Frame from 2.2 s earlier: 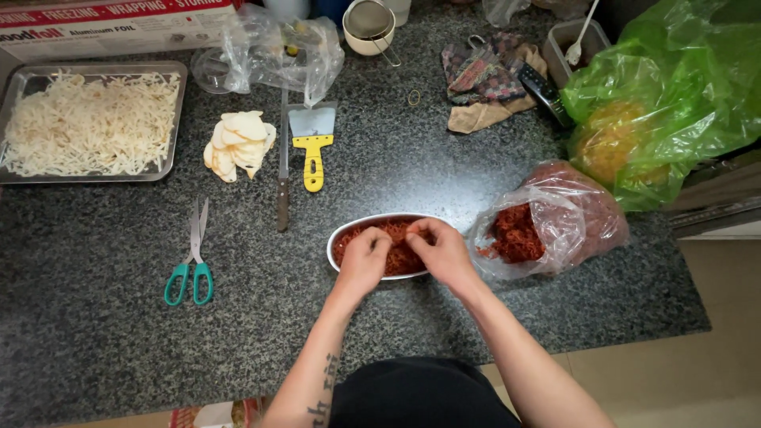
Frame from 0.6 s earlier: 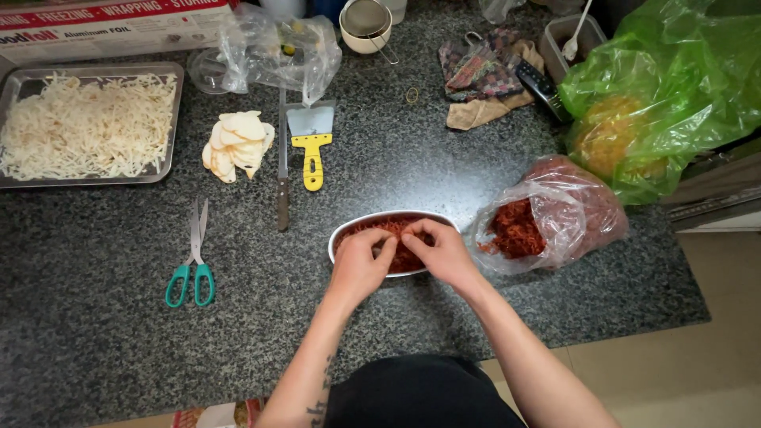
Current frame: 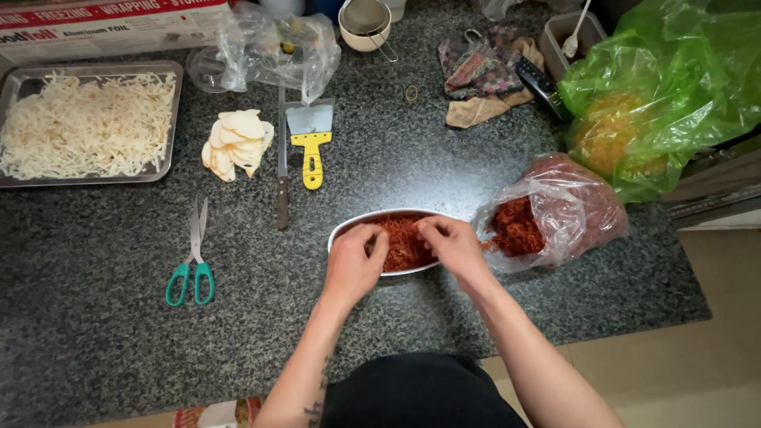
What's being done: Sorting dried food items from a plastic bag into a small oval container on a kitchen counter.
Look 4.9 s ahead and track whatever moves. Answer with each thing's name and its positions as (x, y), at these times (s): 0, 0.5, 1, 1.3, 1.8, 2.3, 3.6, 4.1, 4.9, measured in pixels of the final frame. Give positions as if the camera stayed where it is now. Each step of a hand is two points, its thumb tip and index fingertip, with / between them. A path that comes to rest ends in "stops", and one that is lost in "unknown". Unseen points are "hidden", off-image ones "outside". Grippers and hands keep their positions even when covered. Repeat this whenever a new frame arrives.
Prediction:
left hand: (384, 238)/(385, 240) (395, 244)/(395, 240) (389, 246)/(385, 232) (406, 249)/(409, 236) (393, 238)/(394, 236) (389, 241)/(388, 241) (390, 234)/(393, 238) stops
right hand: (422, 225)/(415, 228) (403, 236)/(402, 235) (419, 231)/(407, 218) (409, 246)/(408, 210) (407, 235)/(401, 225) (406, 234)/(402, 233) (405, 239)/(401, 223) (409, 233)/(403, 226) (407, 236)/(403, 232)

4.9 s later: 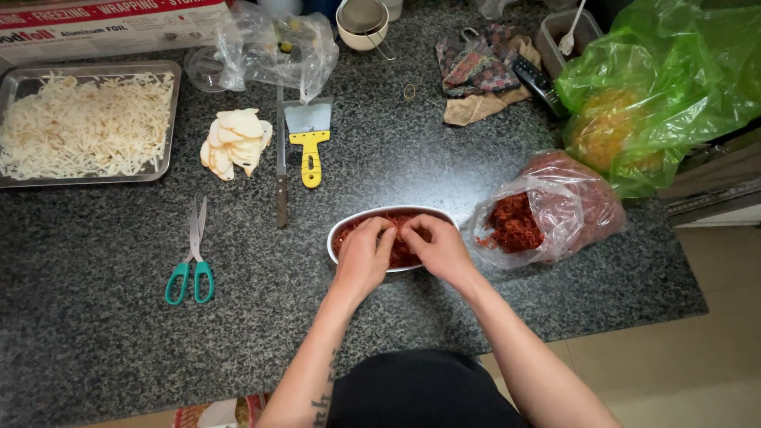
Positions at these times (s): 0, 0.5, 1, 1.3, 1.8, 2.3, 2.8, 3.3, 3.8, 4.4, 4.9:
clear plastic bag of red dried shreds: (548, 209) (548, 209) (548, 209) (548, 209) (548, 209) (548, 209) (548, 209) (548, 209) (573, 216) (582, 207) (562, 208)
clump of red dried shreds: (398, 227) (399, 232) (399, 229) (397, 231) (398, 240) (397, 239) (399, 242) (427, 241) stops
clump of red dried shreds: hidden hidden hidden hidden hidden hidden hidden hidden hidden (529, 220) (492, 221)
left hand: (392, 232)/(393, 233) (386, 234)/(391, 230) (396, 242)/(395, 231) (384, 233)/(385, 231) (368, 240)/(371, 234) (370, 245)/(371, 239) (378, 248)/(385, 240) (413, 238)/(416, 229) (542, 248)/(552, 224) (529, 246)/(525, 235) (506, 229)/(508, 216)
right hand: (407, 234)/(403, 230) (412, 241)/(410, 225) (405, 239)/(404, 235) (407, 233)/(405, 236) (438, 231)/(419, 213) (428, 234)/(425, 228) (423, 238)/(414, 229) (520, 212)/(517, 205) (596, 214)/(586, 208) (587, 212)/(582, 203) (563, 203)/(552, 196)

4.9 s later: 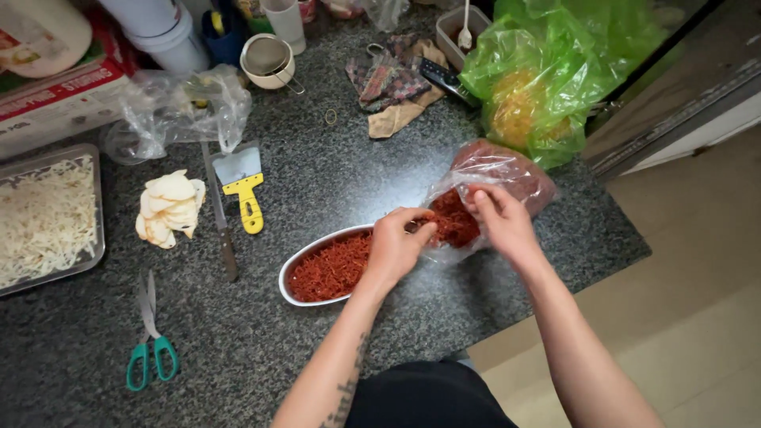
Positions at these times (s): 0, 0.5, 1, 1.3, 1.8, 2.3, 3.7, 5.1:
clump of red dried shreds: (419, 225) (360, 256) (346, 257) (348, 258) (348, 257) stops
left hand: (433, 230)/(432, 217) (363, 273)/(362, 244) (343, 267)/(344, 253) (336, 263)/(342, 262) (339, 262)/(343, 258) (332, 252)/(342, 251) (342, 264)/(341, 248) (328, 257)/(333, 256)
right hand: (480, 194)/(470, 189) (366, 253)/(363, 248) (352, 262)/(351, 258) (359, 255)/(358, 257) (354, 262)/(351, 261) (351, 261)/(349, 255) (358, 255)/(355, 256) (350, 258)/(347, 260)

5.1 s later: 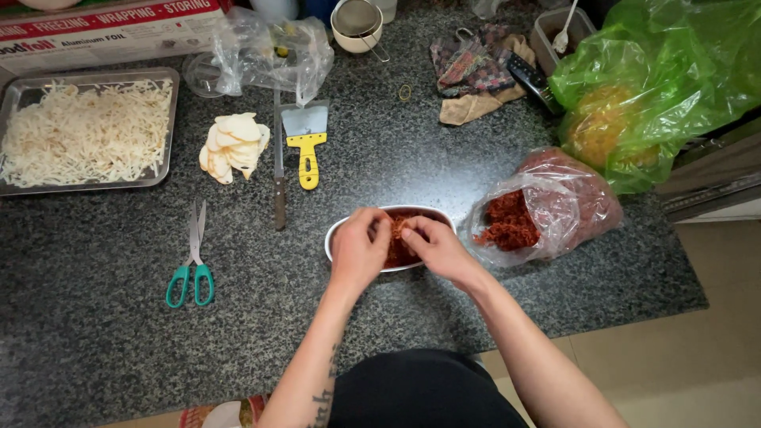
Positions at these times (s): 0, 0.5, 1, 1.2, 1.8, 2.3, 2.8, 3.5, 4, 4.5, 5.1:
left hand: (386, 225)/(389, 225) (401, 237)/(400, 232) (388, 227)/(389, 229) (379, 225)/(379, 226) (397, 240)/(396, 239) (375, 228)/(372, 229) (399, 239)/(397, 234) (383, 236)/(379, 241) (397, 243)/(394, 240) (384, 237)/(384, 238) (376, 232)/(382, 226)

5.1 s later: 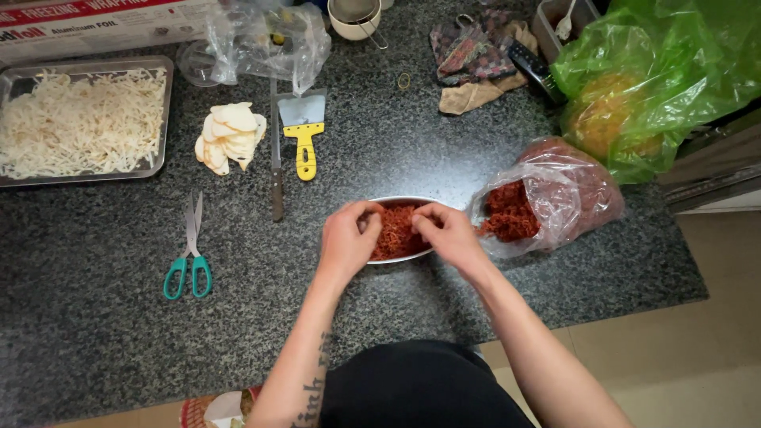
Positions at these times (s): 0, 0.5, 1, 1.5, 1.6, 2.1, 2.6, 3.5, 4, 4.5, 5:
clump of red dried shreds: (397, 221) (406, 223) (399, 222) (397, 221) (396, 221) (397, 220) (396, 221) (401, 222) (396, 225) (396, 228) (413, 224)
left hand: (376, 222)/(383, 216) (394, 235)/(388, 234) (378, 225)/(377, 223) (382, 226)/(378, 223) (388, 229)/(386, 226) (397, 226)/(395, 223) (395, 228)/(391, 227) (400, 230)/(398, 227) (377, 226)/(378, 221) (371, 238)/(373, 232) (409, 234)/(413, 223)
right hand: (414, 221)/(410, 220) (431, 210)/(426, 220) (422, 210)/(412, 218) (410, 222)/(408, 219) (403, 224)/(402, 217) (403, 228)/(403, 222) (404, 227)/(403, 222) (409, 224)/(407, 226) (417, 225)/(416, 225) (413, 230)/(424, 228) (430, 194)/(406, 198)

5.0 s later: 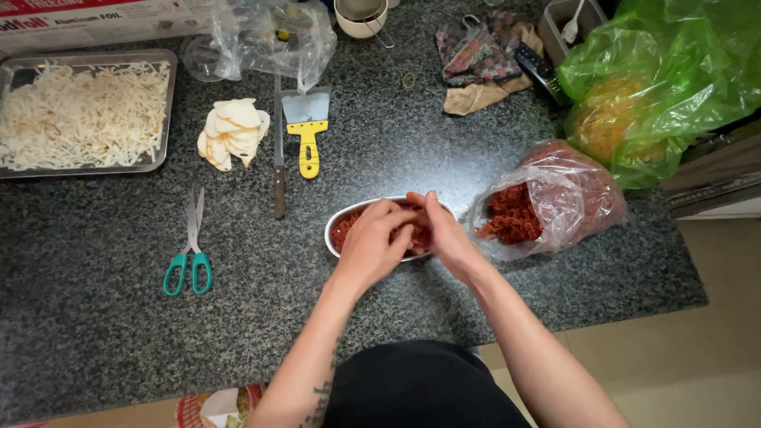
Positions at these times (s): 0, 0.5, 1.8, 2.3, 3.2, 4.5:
clump of red dried shreds: (415, 222) (400, 219) stops
left hand: (412, 232)/(415, 221) (394, 223)/(402, 217) (398, 229)/(398, 225) (386, 222)/(385, 223) (401, 230)/(397, 230) (401, 227)/(397, 227)
right hand: (433, 192)/(408, 196) (401, 224)/(405, 210) (409, 223)/(407, 225) (414, 214)/(409, 221) (407, 227)/(406, 226) (404, 227)/(409, 223)

